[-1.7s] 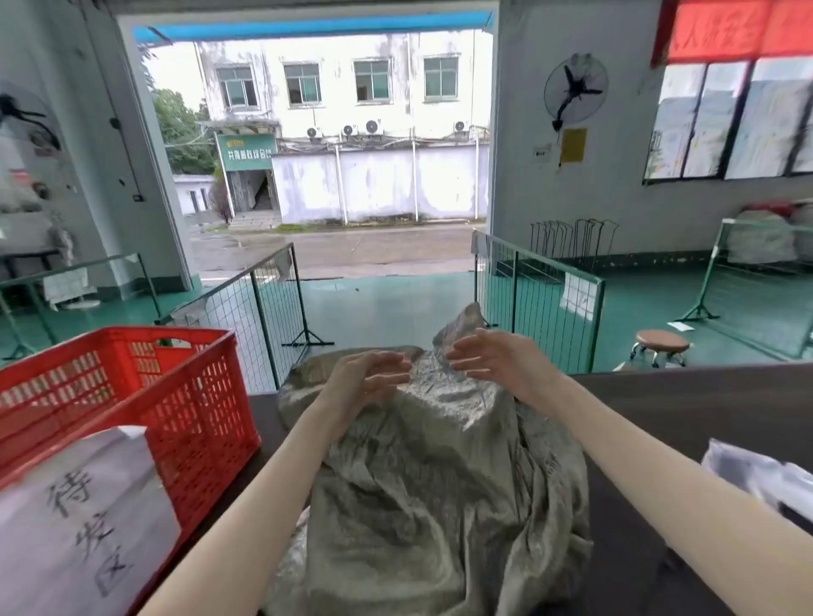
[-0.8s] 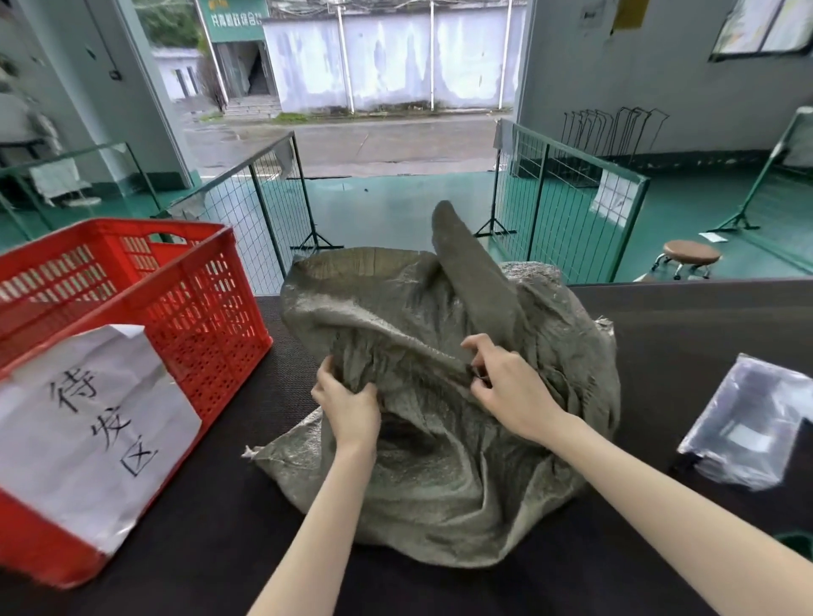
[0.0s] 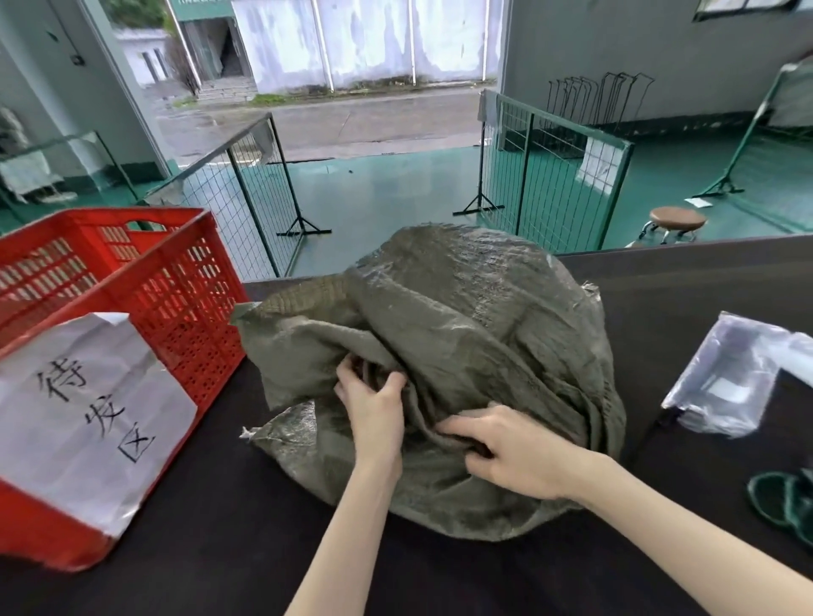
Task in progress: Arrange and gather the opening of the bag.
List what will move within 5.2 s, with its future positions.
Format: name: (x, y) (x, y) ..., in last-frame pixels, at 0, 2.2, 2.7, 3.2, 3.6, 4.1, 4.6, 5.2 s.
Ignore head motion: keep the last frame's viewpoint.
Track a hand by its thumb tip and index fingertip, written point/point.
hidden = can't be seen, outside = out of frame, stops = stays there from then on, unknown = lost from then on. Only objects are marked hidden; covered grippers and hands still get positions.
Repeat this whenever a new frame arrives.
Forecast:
gray-green woven sack: (438, 375) (449, 418) (446, 430) (458, 423) (474, 434) (474, 435) (471, 439) (469, 412)
right hand: (460, 452)/(422, 427) (566, 488)/(518, 473) (418, 334)/(424, 266) (514, 467)/(495, 476) (599, 598)/(619, 588) (562, 478)/(540, 466) (514, 473)/(509, 444) (488, 512)/(477, 480)

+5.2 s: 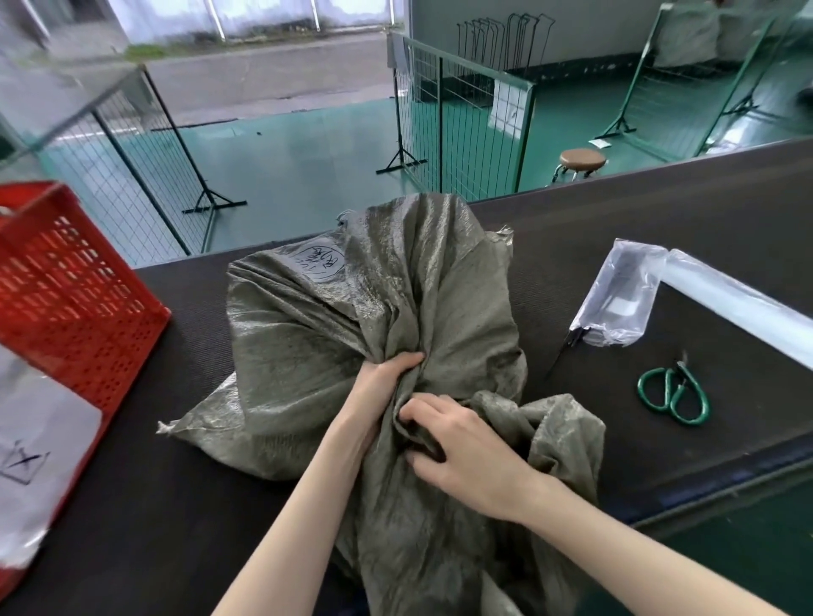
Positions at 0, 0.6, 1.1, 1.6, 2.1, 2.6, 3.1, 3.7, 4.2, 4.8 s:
gray-green woven sack: (387, 362) (387, 352) (391, 362) (389, 370) (392, 376) (391, 380) (388, 378) (397, 364) (408, 369) (411, 368)
left hand: (420, 357)/(418, 347) (416, 353)/(411, 334) (418, 359)/(410, 337) (411, 373)/(440, 397) (426, 389)/(427, 385) (429, 408)/(426, 397) (425, 390)/(460, 404) (451, 370)/(471, 373) (453, 381)/(452, 386) (471, 376)/(474, 377)
right hand: (411, 451)/(399, 424) (491, 422)/(506, 426) (464, 421)/(459, 412) (424, 400)/(424, 395) (456, 415)/(462, 429) (418, 396)/(407, 392) (422, 403)/(421, 399) (436, 414)/(450, 389) (476, 443)/(476, 422) (479, 457)/(485, 421)

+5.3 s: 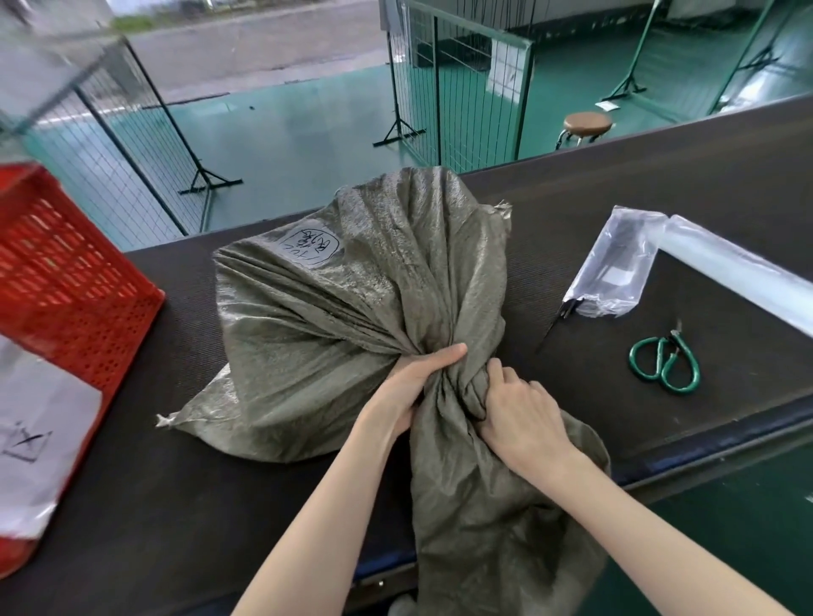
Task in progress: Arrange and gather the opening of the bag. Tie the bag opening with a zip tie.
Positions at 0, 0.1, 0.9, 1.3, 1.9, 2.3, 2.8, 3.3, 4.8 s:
gray-green woven sack: (387, 343) (387, 342) (381, 346) (374, 343) (368, 338) (369, 340) (363, 339) (366, 338) (357, 365)
black zip tie: (553, 328) (553, 328) (553, 328) (553, 328) (559, 318) (542, 330) (545, 328) (539, 330) (420, 365)
left hand: (468, 353)/(470, 349) (469, 355)/(465, 343) (456, 377)/(454, 348) (435, 391)/(445, 376) (410, 366)/(407, 354) (413, 366)/(403, 359) (411, 368)/(400, 346) (419, 361)/(402, 361) (338, 377)/(336, 371)
right hand: (480, 404)/(487, 360) (466, 408)/(484, 365) (456, 391)/(462, 375) (470, 380)/(445, 358) (561, 330)/(556, 323) (552, 322)/(543, 316) (538, 327)/(535, 328) (543, 341)/(536, 326) (484, 395)/(475, 396)

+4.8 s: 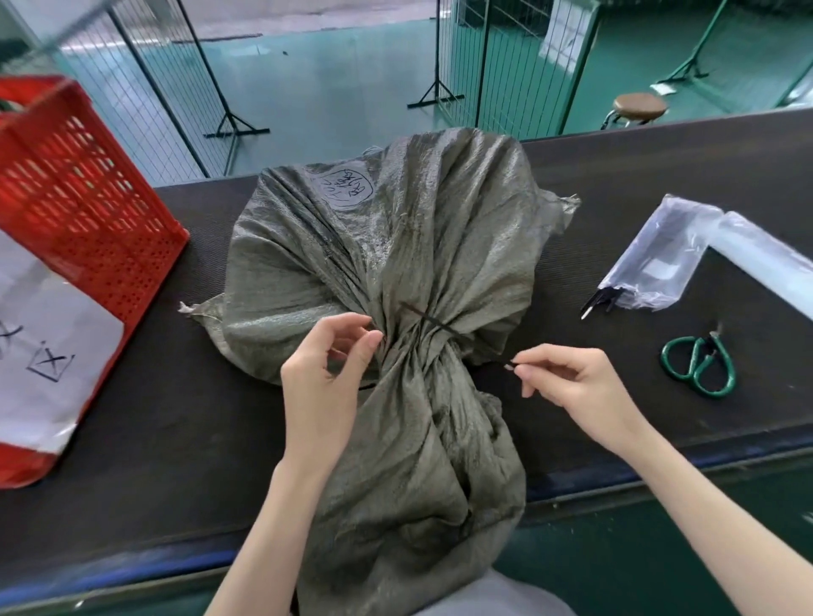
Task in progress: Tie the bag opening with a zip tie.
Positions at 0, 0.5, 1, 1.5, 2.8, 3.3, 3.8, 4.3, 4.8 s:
gray-green woven sack: (394, 324) (397, 327) (403, 326) (404, 335) (413, 308) (402, 297) (398, 280) (396, 269) (397, 270)
black zip tie: (455, 333) (520, 398) (439, 392) (346, 385) (436, 255) (460, 218) (442, 234) (433, 236) (411, 228)
left hand: (373, 333)/(371, 327) (376, 369)/(393, 371) (387, 394)/(396, 395) (375, 391)/(372, 420) (428, 282)/(427, 286) (410, 261)/(409, 271) (399, 262)/(403, 292) (400, 260)/(404, 287) (407, 260)/(404, 287)
right hand: (518, 372)/(510, 371) (562, 414)/(559, 420) (479, 381)/(478, 391) (467, 377)/(447, 360) (500, 251)/(513, 226) (465, 184)/(477, 148) (430, 218)/(431, 206) (431, 235)/(421, 208) (430, 238)/(425, 223)

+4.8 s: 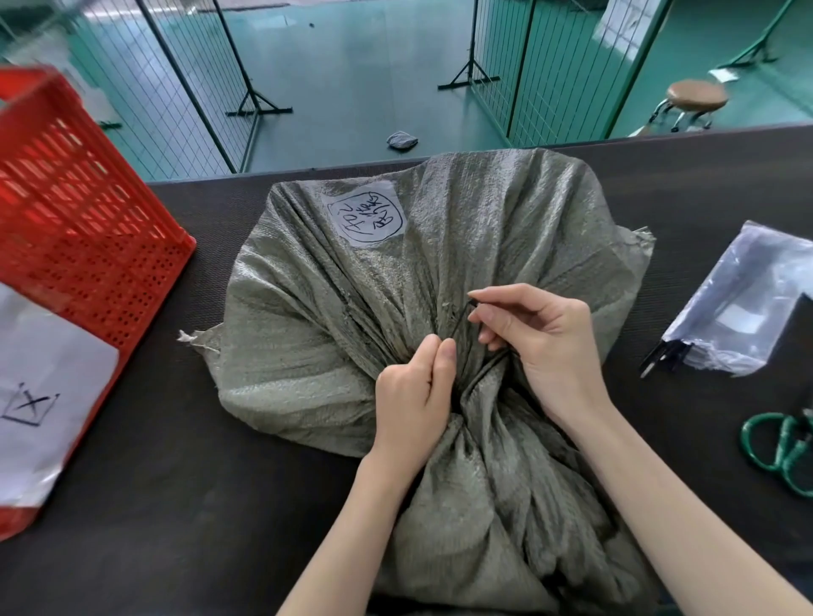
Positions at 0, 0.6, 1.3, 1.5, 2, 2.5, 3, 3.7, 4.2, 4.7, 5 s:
right hand: (477, 309)/(473, 295) (475, 312)/(473, 297) (470, 318)/(473, 301) (470, 318)/(474, 307) (453, 340)/(486, 327) (475, 310)/(484, 304) (475, 312)/(484, 305) (475, 312)/(484, 305) (477, 310)/(484, 305) (472, 317)/(478, 309) (468, 323)/(471, 316)

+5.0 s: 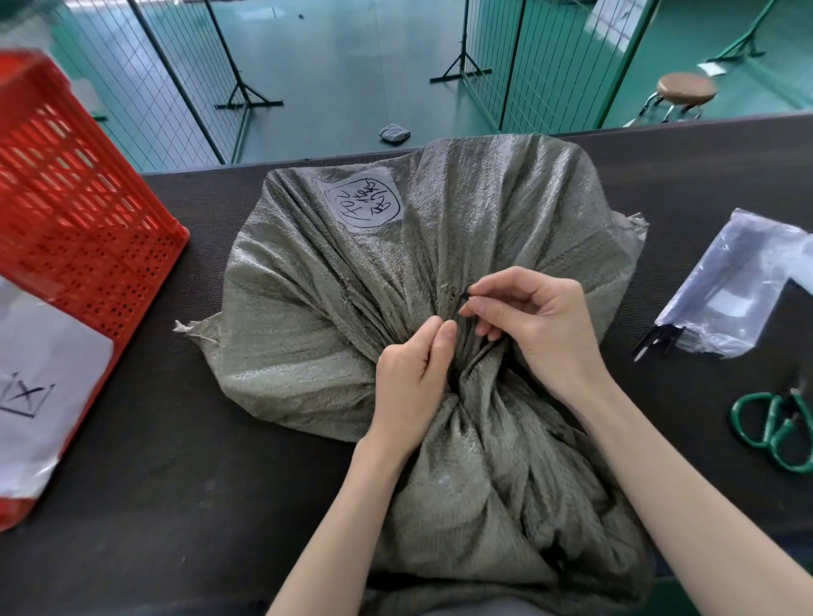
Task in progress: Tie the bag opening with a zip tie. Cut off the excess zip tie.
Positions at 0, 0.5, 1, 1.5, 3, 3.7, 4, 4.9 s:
gray-green woven sack: (432, 343) (432, 345) (433, 344) (430, 352) (424, 383) stops
black zip tie: (457, 306) (455, 318) (475, 328) (474, 335) (459, 334) (457, 312) (445, 320) (431, 315)
green-handled scissors: (776, 424) (776, 424) (776, 424) (776, 424) (776, 424) (776, 424) (780, 419) (707, 441)
left hand: (445, 320)/(438, 359) (447, 318)/(451, 356) (459, 328)/(444, 357) (460, 331)/(459, 335) (459, 373)/(452, 374) (458, 383)/(452, 376) (458, 386)/(451, 377) (453, 378)/(451, 378)
right hand: (468, 303)/(472, 295) (461, 316)/(461, 313) (463, 285)/(482, 321) (467, 288)/(485, 326) (595, 255)/(572, 316) (713, 392)/(720, 388) (742, 436)/(749, 430) (709, 474)/(765, 460)

